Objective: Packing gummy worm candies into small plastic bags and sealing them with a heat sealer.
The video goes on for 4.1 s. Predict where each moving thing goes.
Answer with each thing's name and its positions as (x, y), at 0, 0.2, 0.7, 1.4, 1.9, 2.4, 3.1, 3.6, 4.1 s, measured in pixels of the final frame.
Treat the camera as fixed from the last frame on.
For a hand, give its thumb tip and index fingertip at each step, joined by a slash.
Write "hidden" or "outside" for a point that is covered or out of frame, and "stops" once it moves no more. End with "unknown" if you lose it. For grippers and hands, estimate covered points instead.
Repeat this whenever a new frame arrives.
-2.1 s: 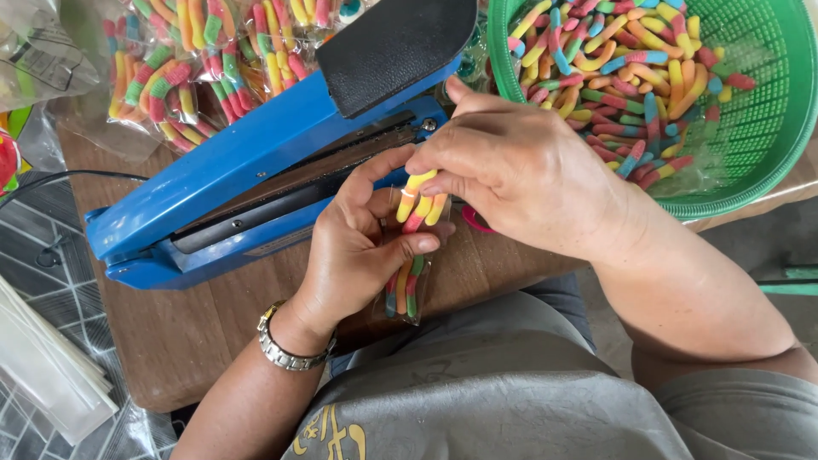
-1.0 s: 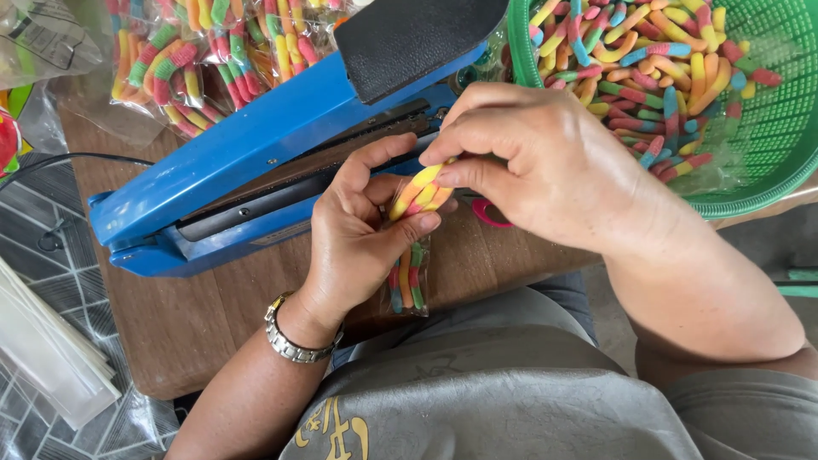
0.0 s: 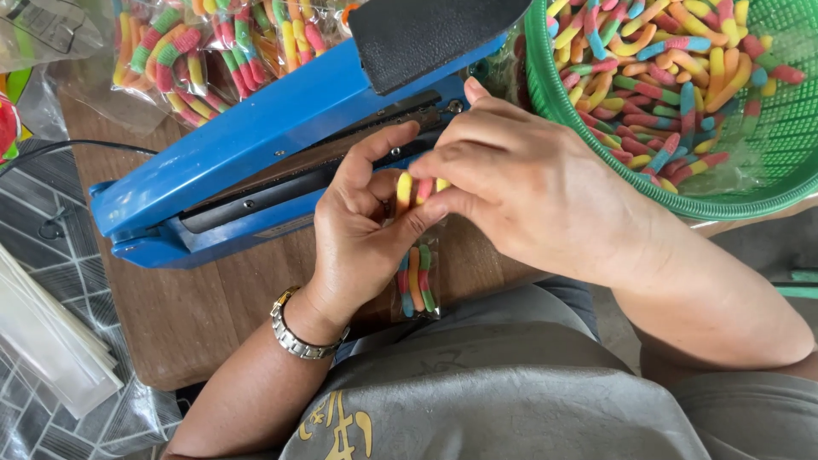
clear plastic bag of gummy worms: (415, 252) (418, 252) (416, 255) (434, 247) (428, 244) (421, 237) (408, 268) (374, 297) (398, 287)
bunch of yellow and red gummy worms: (419, 194) (419, 194) (412, 205) (434, 205) (434, 206) (419, 198) (408, 225) (360, 260) (389, 256)
left hand: (442, 206)/(409, 132) (443, 208)/(406, 127) (451, 216)/(403, 122) (452, 222)/(449, 197) (449, 217)/(443, 189) (440, 208)/(427, 175) (392, 217)/(358, 227) (316, 256)/(295, 240) (373, 248)/(365, 235)
right hand: (421, 200)/(419, 172) (415, 202)/(410, 166) (432, 170)/(435, 196) (433, 167)/(428, 180) (434, 154)/(444, 182) (429, 165)/(434, 169) (432, 182)/(435, 168) (390, 203)/(378, 219) (404, 222)/(406, 202)

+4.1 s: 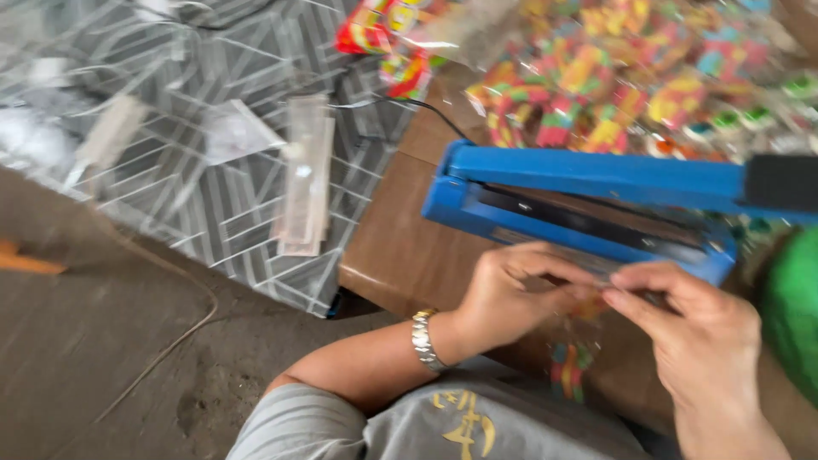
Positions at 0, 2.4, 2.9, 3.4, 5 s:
clear plastic bag of gummy worms: (575, 335) (505, 289) (525, 315) (546, 314) (543, 285)
bunch of yellow and red gummy worms: (585, 308) (506, 254) (524, 258) (544, 262) (554, 249)
blue heat sealer arm with black handle: (662, 180) (662, 180) (662, 180) (662, 180) (558, 196)
left hand: (592, 292)/(593, 279) (514, 277)/(514, 272) (506, 277)/(509, 254) (526, 287)/(526, 292) (558, 275)/(566, 280)
right hand: (608, 294)/(623, 281) outside (501, 304)/(544, 230) (507, 285)/(558, 196) (626, 148)/(667, 155)

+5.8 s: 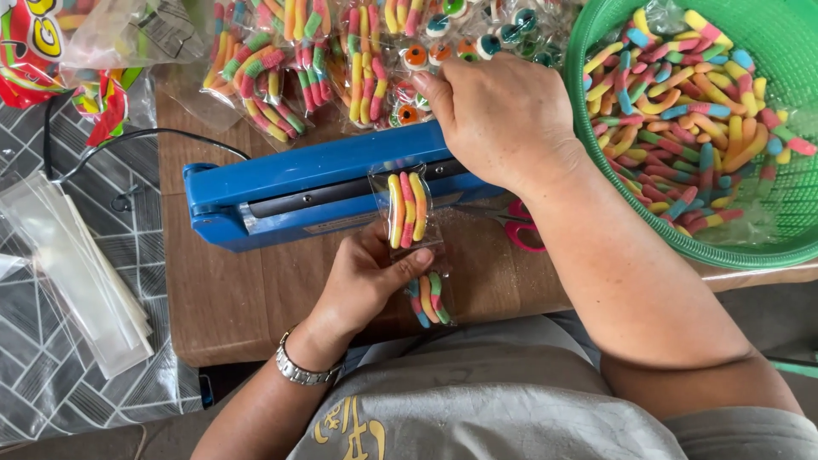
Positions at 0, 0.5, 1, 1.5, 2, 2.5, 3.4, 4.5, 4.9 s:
bunch of yellow and red gummy worms: (406, 210) (406, 210) (405, 210) (407, 211) (406, 211) (406, 209) (401, 206) (405, 209) (417, 225)
blue heat sealer arm with black handle: (373, 153) (371, 154) (372, 153) (373, 154) (373, 154) (375, 144) (384, 120) stops
left hand: (430, 256)/(432, 237) (433, 256)/(443, 255) (431, 257)/(440, 249) (433, 258)/(440, 249) (431, 260)/(438, 244) (423, 250)/(430, 241) (416, 251)/(433, 231) (419, 245)/(431, 230) (433, 259)/(431, 241)
right hand: (422, 83)/(450, 92) (422, 82)/(448, 84) (419, 82)/(451, 86) (419, 82)/(450, 86) (421, 83)/(446, 83) (441, 43)/(484, 78) (393, 239)/(402, 154) (415, 149)/(425, 152) (484, 165)/(476, 157)

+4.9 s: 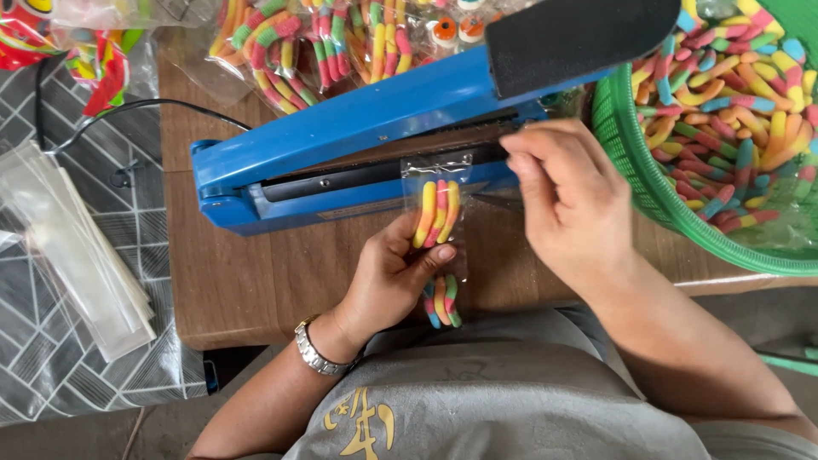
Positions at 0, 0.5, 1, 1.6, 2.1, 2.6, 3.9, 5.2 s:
clear plastic bag of gummy worms: (438, 243) (447, 249) (477, 231) (511, 266) (515, 269) (512, 277) hidden hidden
bunch of yellow and red gummy worms: (436, 213) (452, 218) (490, 189) (531, 222) (542, 229) (538, 236) hidden hidden
pink-handled scissors: hidden (539, 222) (582, 296) (562, 306) (552, 304) (543, 299) (566, 213) (566, 213)
left hand: (452, 251)/(449, 231) (467, 256)/(427, 173) (482, 282)/(511, 205) (506, 312)/(550, 241) (515, 320)/(561, 251) (514, 320)/(556, 252) (469, 265)/(484, 233) (56, 259)/(44, 250)
right hand: (518, 154)/(510, 144) (566, 245)/(563, 220) (585, 342)/(568, 281) (567, 345)/(554, 295) (553, 345)/(545, 301) (544, 337)/(541, 297) outside (630, 233)/(630, 224)

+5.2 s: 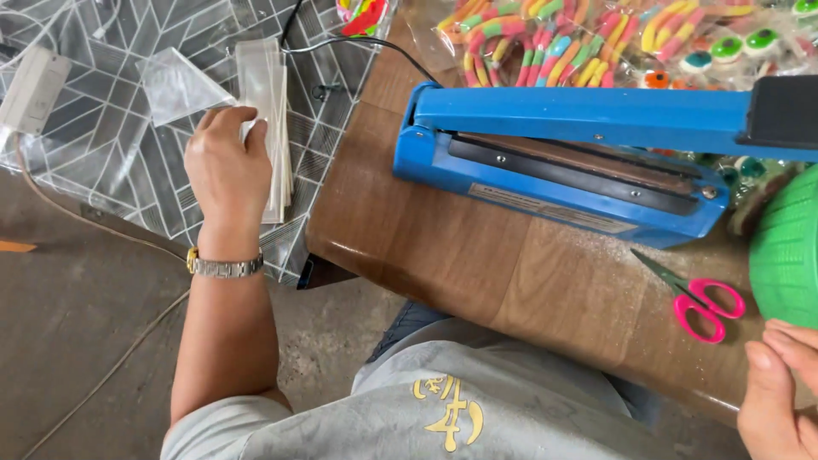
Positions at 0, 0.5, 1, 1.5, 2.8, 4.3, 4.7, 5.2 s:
empty clear plastic bag: (262, 134) (268, 116) (257, 135) (568, 353) (644, 354) (652, 306) (656, 312) (658, 314)
left hand: (257, 125)/(254, 115) (273, 145)/(275, 152) (235, 132)/(241, 119) (560, 339)/(577, 356) (703, 458)/(738, 301) (685, 290)/(696, 290) (696, 297)/(690, 301) (691, 300)/(697, 288)
right hand: (759, 343)/(763, 334) (741, 342)/(749, 336) (731, 339)/(742, 336) (561, 355)/(578, 328) (663, 375)/(648, 359) outside outside outside

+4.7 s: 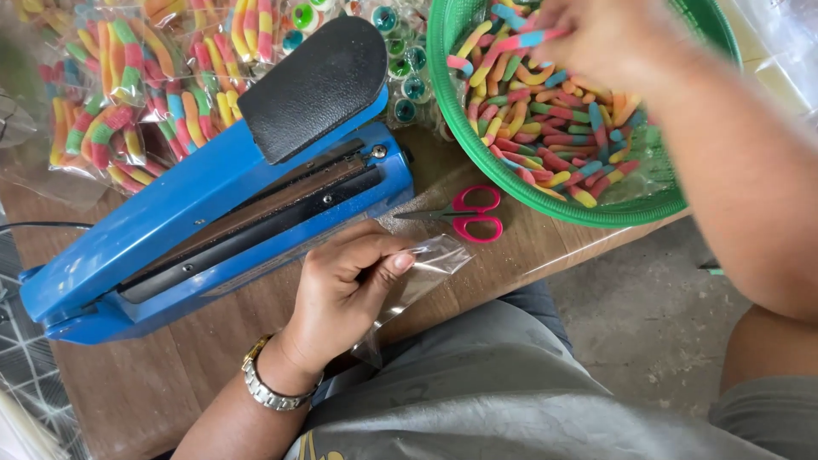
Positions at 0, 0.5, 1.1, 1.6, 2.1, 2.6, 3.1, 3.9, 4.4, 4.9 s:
bunch of blue and pink gummy worms: (524, 31) (574, 67) (606, 78) (579, 89) (450, 193) (441, 205) (441, 216) (453, 225) (448, 205) (453, 203)
left hand: (410, 256)/(418, 254) (408, 262)/(412, 243) (410, 264)/(413, 251) (397, 248)/(405, 254) (396, 252)/(399, 264) (388, 245)/(402, 256) (392, 241)/(396, 260) (404, 250)/(415, 223) (398, 247)/(408, 236) (397, 249)/(401, 244)
right hand: (535, 54)/(538, 39) (586, 79)/(577, 56) (609, 70)/(599, 68) (612, 79)/(598, 49) (470, 191)/(463, 182) (463, 208)/(454, 198) (473, 195)/(445, 196) (472, 213)/(446, 212) (454, 198)/(437, 186) (457, 194)/(450, 181)

